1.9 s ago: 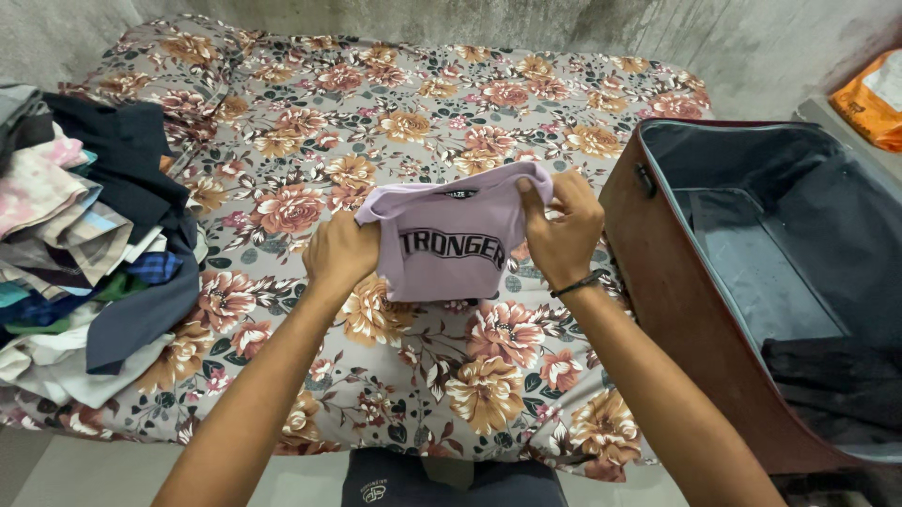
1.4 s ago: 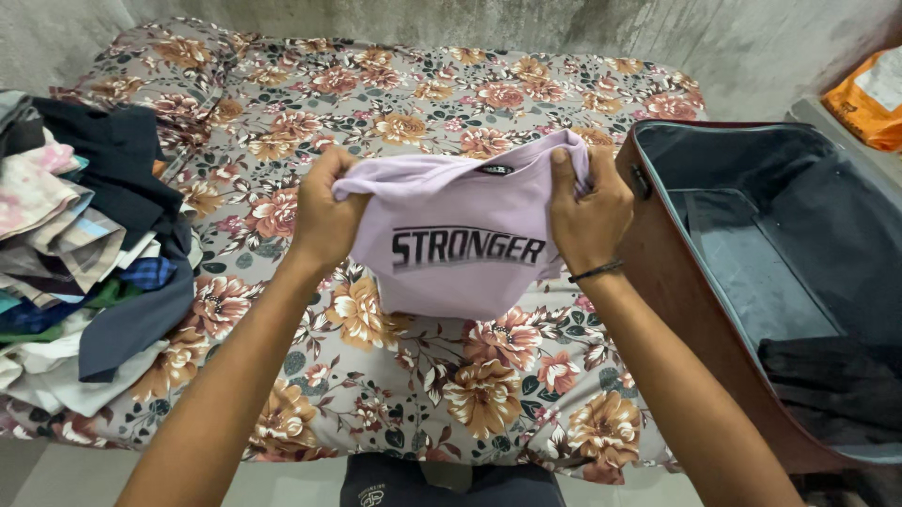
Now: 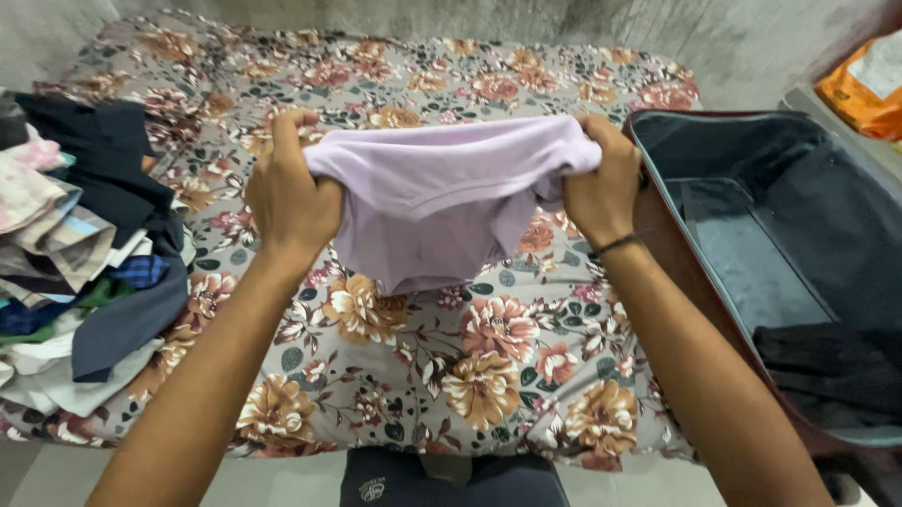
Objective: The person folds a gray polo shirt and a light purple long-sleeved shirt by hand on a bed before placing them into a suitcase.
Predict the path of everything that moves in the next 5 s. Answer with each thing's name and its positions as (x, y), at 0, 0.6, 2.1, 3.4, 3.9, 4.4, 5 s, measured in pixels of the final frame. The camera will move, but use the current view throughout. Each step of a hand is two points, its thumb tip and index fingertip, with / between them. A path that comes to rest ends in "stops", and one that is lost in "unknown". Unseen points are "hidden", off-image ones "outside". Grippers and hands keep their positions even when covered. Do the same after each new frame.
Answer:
light purple long-sleeved shirt: (444, 197) (449, 190) (465, 127) (461, 166) (474, 127) (491, 161) (504, 116)
left hand: (329, 157)/(313, 119) (340, 132)/(355, 113) outside outside outside outside outside
right hand: (561, 140)/(567, 132) (597, 92)/(577, 101) outside outside outside outside (453, 186)/(475, 147)

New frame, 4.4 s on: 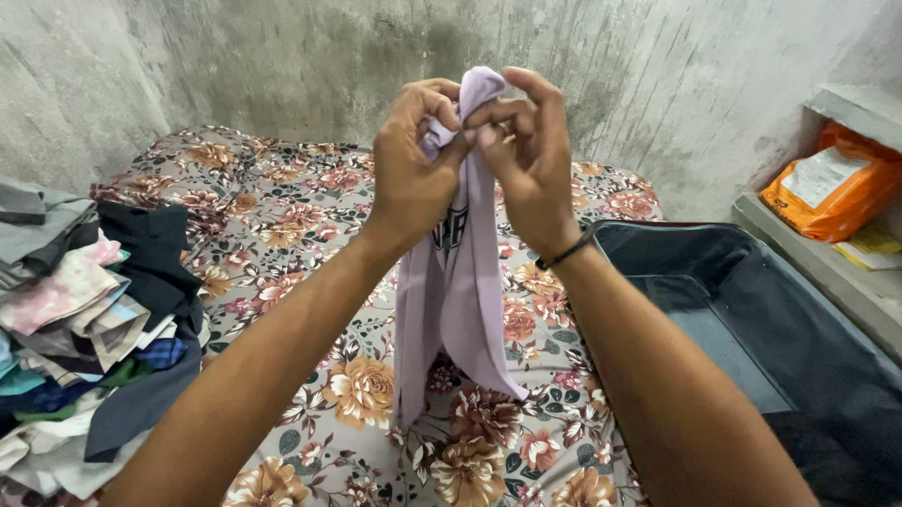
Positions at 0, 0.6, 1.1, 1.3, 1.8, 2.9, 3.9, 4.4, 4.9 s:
light purple long-sleeved shirt: (458, 253) (472, 218) (450, 198) (451, 208) (478, 296) (471, 274) (420, 293) (362, 291) (266, 265)
left hand: (473, 133)/(455, 123) (478, 84)/(465, 82) (348, 91)/(346, 68) (304, 175)/(307, 159) (461, 280)/(445, 224) (472, 236)/(450, 206) (431, 248)/(420, 233) (352, 339)/(351, 332) (240, 348)/(194, 310)
right hand: (489, 136)/(513, 77) (435, 269)/(454, 238) (470, 247)/(486, 214) (485, 240)/(505, 178) (480, 248)/(453, 223) (467, 201)/(474, 167) (425, 276)/(425, 255) (370, 273)/(381, 253) (276, 254)/(302, 226)

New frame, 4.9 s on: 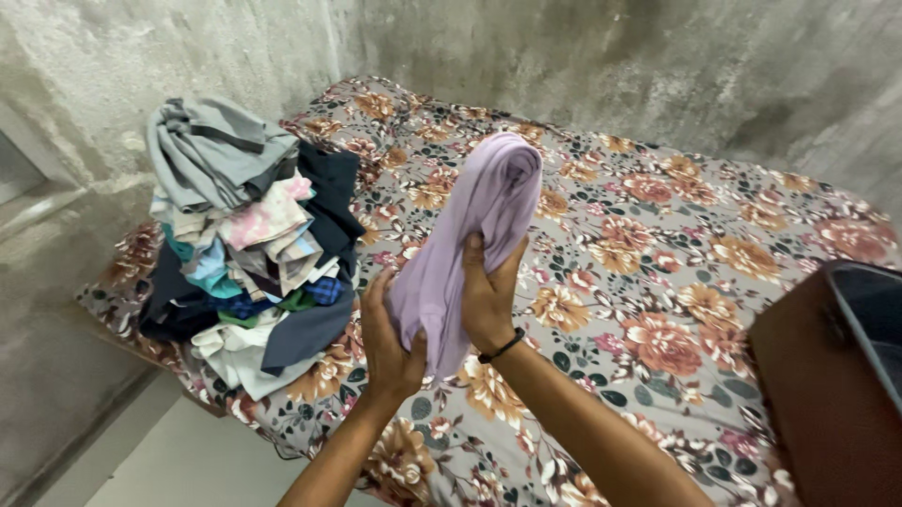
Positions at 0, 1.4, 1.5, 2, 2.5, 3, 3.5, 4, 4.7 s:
light purple long-sleeved shirt: (462, 246) (217, 150) (219, 150) (225, 167) (225, 167) (225, 167) (225, 167) (225, 167) hidden
left hand: (424, 325)/(384, 273) (244, 212)/(233, 179) (246, 212)/(235, 179) (279, 250)/(252, 209) (381, 293)/(347, 247) (490, 314)/(459, 254) (589, 339)/(567, 275) (669, 356)/(644, 290) (841, 414)/(825, 338)
right hand: (475, 237)/(498, 210) (255, 234)/(251, 193) (261, 240)/(253, 196) (292, 269)/(295, 217) (385, 301)/(397, 246) (487, 325)/(506, 264) (595, 343)/(626, 291) (681, 360)/(721, 311) (846, 423)/outside

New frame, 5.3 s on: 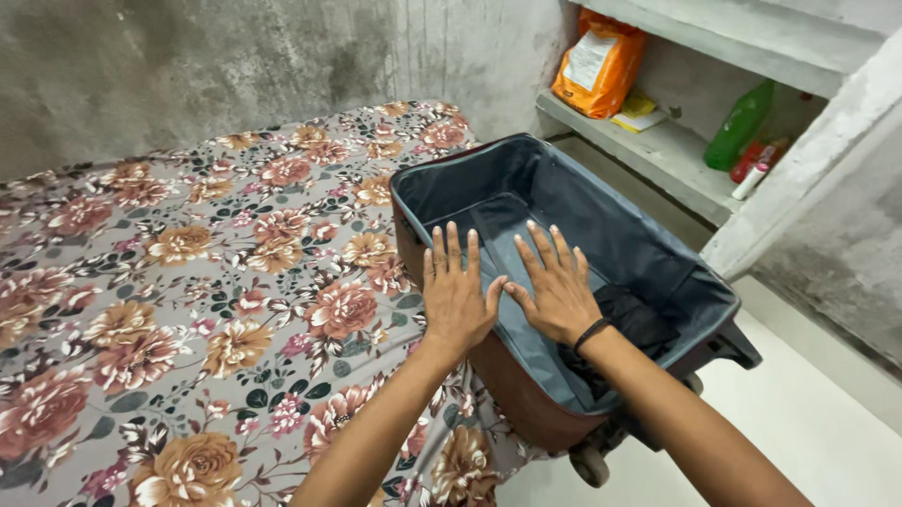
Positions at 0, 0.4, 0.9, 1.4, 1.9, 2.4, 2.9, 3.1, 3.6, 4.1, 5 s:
black pants: (631, 327) (631, 327) (631, 327) (631, 327) (631, 327) (622, 323) (615, 334) (608, 345) (596, 351) (586, 336) (384, 388)
left hand: (504, 278)/(470, 231) (551, 275)/(526, 228) (577, 278)/(560, 232) (567, 294)/(549, 246) (557, 314)/(545, 266) (550, 320)/(540, 271) (555, 317)/(546, 268) (571, 336)/(555, 274) (568, 317)/(561, 266) (551, 285)/(544, 243) (392, 258)/(375, 210)
right hand: (507, 287)/(520, 239) (553, 283)/(569, 240) (579, 286)/(593, 246) (565, 318)/(571, 273) (559, 338)/(549, 290) (570, 326)/(565, 322) (593, 318)/(594, 312) (603, 315)/(605, 307) (584, 309)/(593, 297) (550, 254)/(571, 260) (359, 191)/(398, 226)

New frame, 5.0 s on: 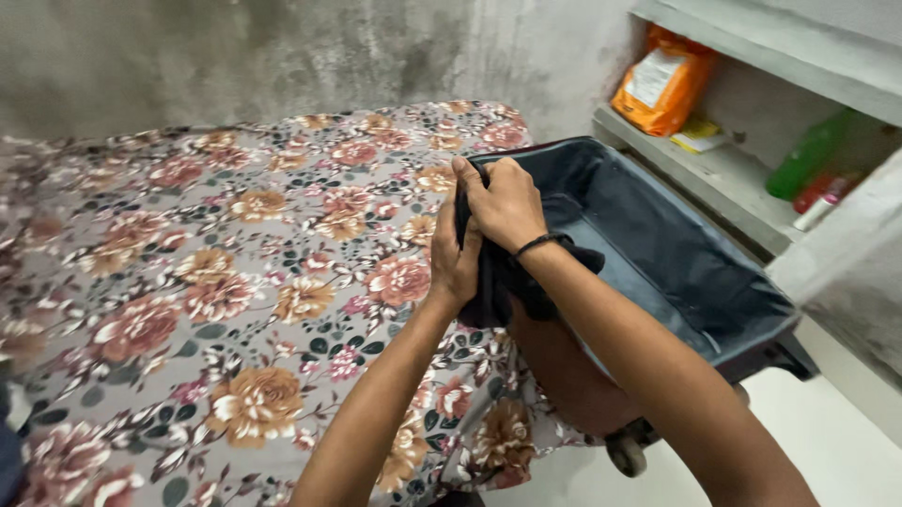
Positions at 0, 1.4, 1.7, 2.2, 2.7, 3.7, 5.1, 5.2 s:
black pants: (505, 279) (243, 332) (238, 350) (235, 374) (243, 386) (230, 374) (258, 372) (251, 370)
left hand: (478, 218)/(463, 180) (254, 251)/(258, 263) (249, 260)/(253, 270) (274, 285)/(266, 299) (275, 349)/(257, 324) (341, 365)/(334, 367) (331, 363)/(319, 355) (336, 365)/(325, 350)
right hand: (454, 161)/(478, 198) (318, 239)/(341, 238) (312, 254)/(333, 254) (326, 285)/(342, 280) (358, 342)/(349, 309) (357, 370)/(351, 353) (371, 378)/(392, 352) (369, 372)/(389, 352)

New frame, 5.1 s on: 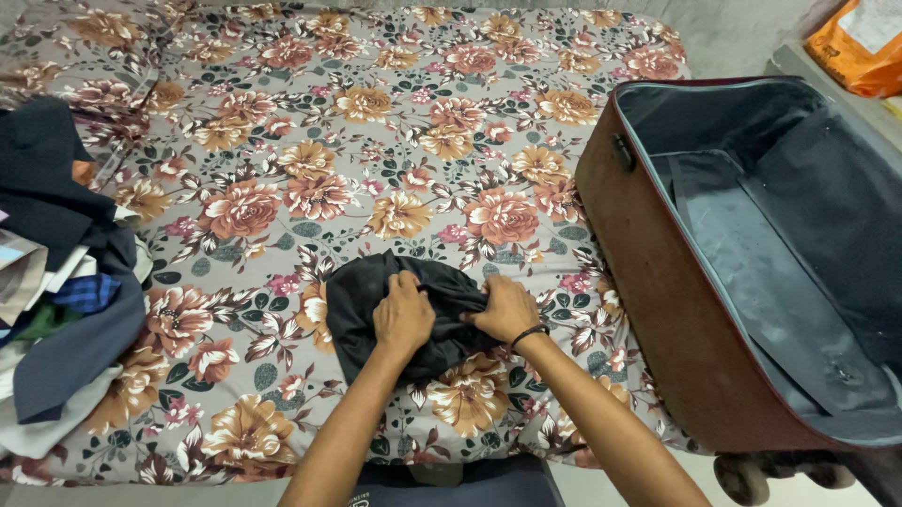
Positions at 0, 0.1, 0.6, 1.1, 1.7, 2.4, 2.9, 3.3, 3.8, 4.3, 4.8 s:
black pants: (409, 318) (406, 318) (405, 317) (403, 320) (402, 320) (404, 323) (412, 300) (411, 302) (401, 266) (392, 266) (387, 253)
left hand: (425, 294)/(413, 283) (431, 298)/(422, 279) (456, 291)/(446, 266) (408, 268)/(405, 261) (458, 287)/(442, 253) (421, 308)/(430, 272) (375, 253)/(384, 226) (393, 249)/(384, 240) (340, 197)/(352, 153) (307, 158)/(307, 176) (254, 126)/(267, 137)
right hand: (462, 319)/(489, 298) (462, 313)/(486, 297) (472, 270)/(475, 268) (445, 321)/(451, 292) (459, 298)/(461, 294) (457, 267)/(465, 252) (517, 241)/(510, 235) (496, 226)/(462, 236) (481, 197)/(463, 188) (470, 175)/(467, 154) (485, 118)/(487, 131)

